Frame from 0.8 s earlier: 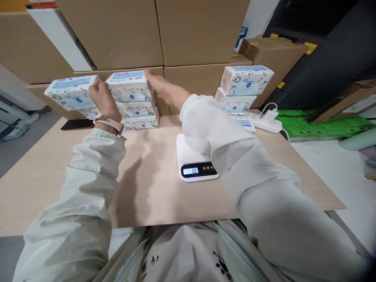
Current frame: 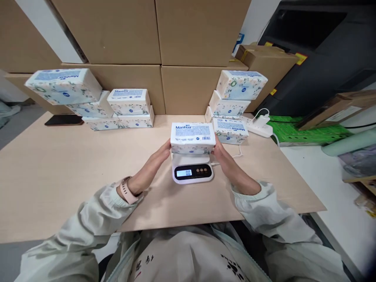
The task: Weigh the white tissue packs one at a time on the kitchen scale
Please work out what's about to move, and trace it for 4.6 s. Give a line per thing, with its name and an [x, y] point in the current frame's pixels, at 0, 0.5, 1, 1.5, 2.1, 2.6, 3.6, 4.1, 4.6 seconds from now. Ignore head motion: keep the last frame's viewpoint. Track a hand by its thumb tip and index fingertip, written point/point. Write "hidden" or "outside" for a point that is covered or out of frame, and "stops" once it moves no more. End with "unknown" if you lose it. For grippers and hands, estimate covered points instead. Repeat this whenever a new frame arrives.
white floral tissue pack: [129, 102] [129, 102] [129, 102] [129, 102] [129, 102] [129, 102] [129, 102] [129, 102] [159, 105]
left hand: [171, 149]/[179, 135] [151, 154]/[158, 141] [152, 154]/[161, 142] [153, 154]/[163, 143] [153, 153]/[164, 143] [154, 146]/[166, 139] [159, 97]/[157, 92] unknown
right hand: [217, 145]/[206, 128] [239, 147]/[228, 138] [235, 147]/[222, 142] [235, 148]/[220, 144] [233, 148]/[218, 143] [225, 148]/[216, 138] [300, 129]/[296, 117] [160, 80]/[158, 99] [191, 113]/[181, 106]

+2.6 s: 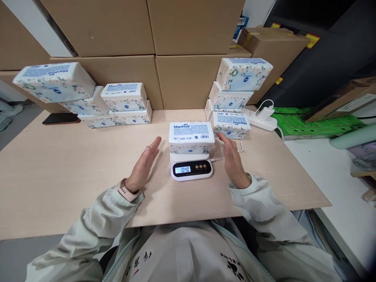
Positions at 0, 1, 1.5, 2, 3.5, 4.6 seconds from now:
white floral tissue pack: [125, 96] [125, 96] [125, 96] [152, 100] [192, 137] [192, 137]
left hand: [150, 144]/[162, 136] [153, 91]/[152, 85] unknown
right hand: [224, 144]/[215, 133] [306, 121]/[303, 108] [153, 72]/[153, 93] [185, 108]/[175, 100] [237, 147]/[225, 139] [234, 147]/[219, 144]

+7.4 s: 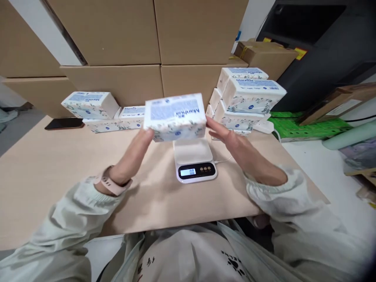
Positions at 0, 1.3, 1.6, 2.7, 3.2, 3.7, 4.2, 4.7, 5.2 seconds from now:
white floral tissue pack: [175, 118] [195, 140] [195, 140] [194, 139] [289, 34] [257, 57] [261, 58] stops
white floral tissue pack: [132, 118] [132, 118] [132, 118] [132, 118] [132, 118] [132, 118] [141, 115] [143, 133] [136, 148]
left hand: [163, 132]/[171, 117] [148, 152]/[156, 150] [148, 152]/[156, 150] [168, 156]/[178, 145] [236, 35]/[265, 37] [232, 57]/[232, 57] [140, 106]/[139, 105] [150, 124]/[147, 122] [99, 141]/[120, 146]
right hand: [225, 129]/[203, 115] [248, 147]/[235, 143] [248, 147]/[234, 145] [221, 153]/[213, 139] [324, 63]/[320, 20] [282, 62]/[275, 54] [352, 89]/[326, 81] [230, 137]/[216, 137] unknown

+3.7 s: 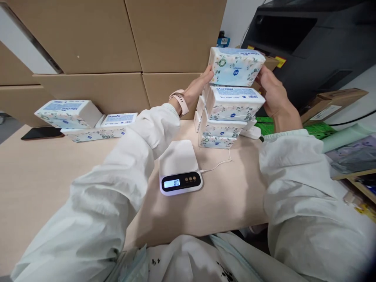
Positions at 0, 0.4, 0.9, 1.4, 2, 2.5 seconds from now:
white floral tissue pack: [119, 124] [124, 124] [126, 142] [117, 159] [176, 149] [177, 153]
left hand: [211, 67]/[212, 66] [123, 114]/[123, 112] [134, 132]/[132, 130] [71, 154]/[99, 158] [149, 148]/[171, 142] [126, 165]/[127, 148]
right hand: [261, 71]/[256, 63] [317, 106]/[293, 97] [202, 152]/[191, 151] unknown

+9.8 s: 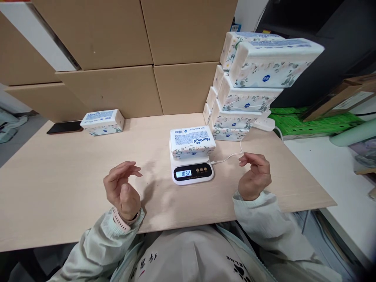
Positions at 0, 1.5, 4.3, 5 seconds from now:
white floral tissue pack: [103, 122] [103, 122] [122, 176] [190, 142]
left hand: [130, 180]/[127, 169] [138, 171]/[138, 156] [84, 191]/[105, 170] [171, 159]/[168, 139]
right hand: [262, 172]/[244, 155] [238, 156]/[226, 154] [139, 210]/[145, 176] [211, 154]/[210, 138]

